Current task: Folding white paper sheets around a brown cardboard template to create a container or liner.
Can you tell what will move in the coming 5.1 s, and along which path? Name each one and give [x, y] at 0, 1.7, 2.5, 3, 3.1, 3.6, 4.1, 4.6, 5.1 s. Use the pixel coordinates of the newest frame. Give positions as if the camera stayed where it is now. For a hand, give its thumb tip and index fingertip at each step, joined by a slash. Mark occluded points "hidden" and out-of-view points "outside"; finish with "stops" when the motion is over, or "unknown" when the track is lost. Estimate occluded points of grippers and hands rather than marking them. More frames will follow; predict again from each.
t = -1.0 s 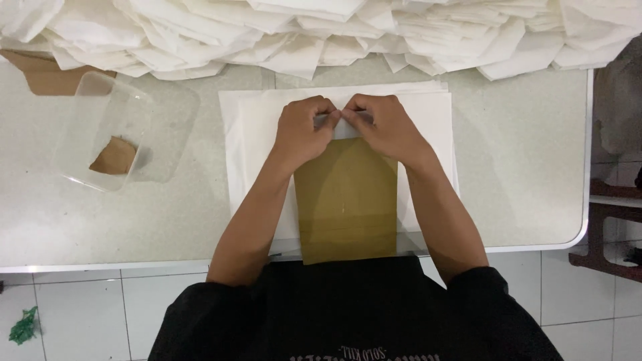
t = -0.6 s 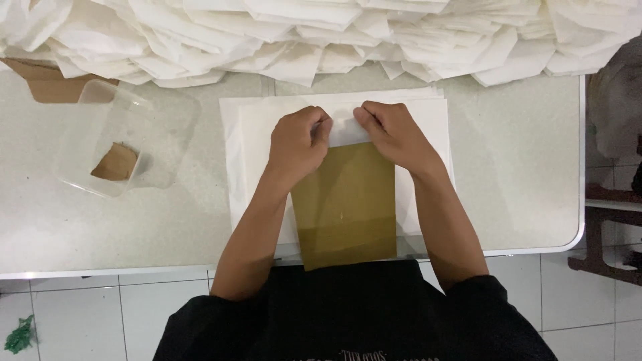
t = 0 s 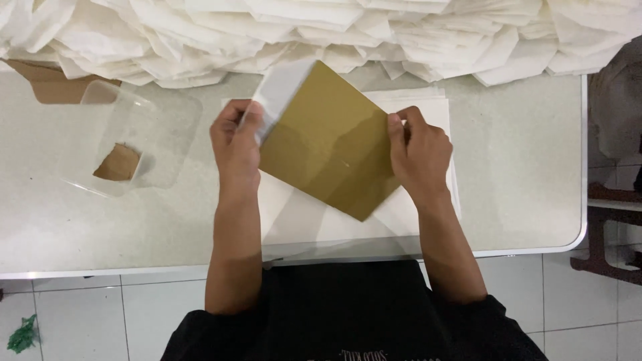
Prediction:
brown cardboard template: [327, 139] [381, 180] [344, 198] stops
folded white paper liner: [283, 90] [207, 110] [349, 195] [346, 200] [345, 196] [336, 167] outside outside outside
left hand: [257, 108]/[265, 112] [97, 135]/[105, 129] [342, 143]/[338, 152] [323, 143]/[312, 159] [317, 142]/[312, 158] [302, 127]/[302, 126] [285, 110]/[283, 87] outside outside
right hand: [395, 114]/[397, 127] [426, 140]/[433, 143] [371, 132]/[375, 151] [383, 130]/[375, 147] [384, 129]/[381, 147] [371, 126]/[374, 122] outside outside outside

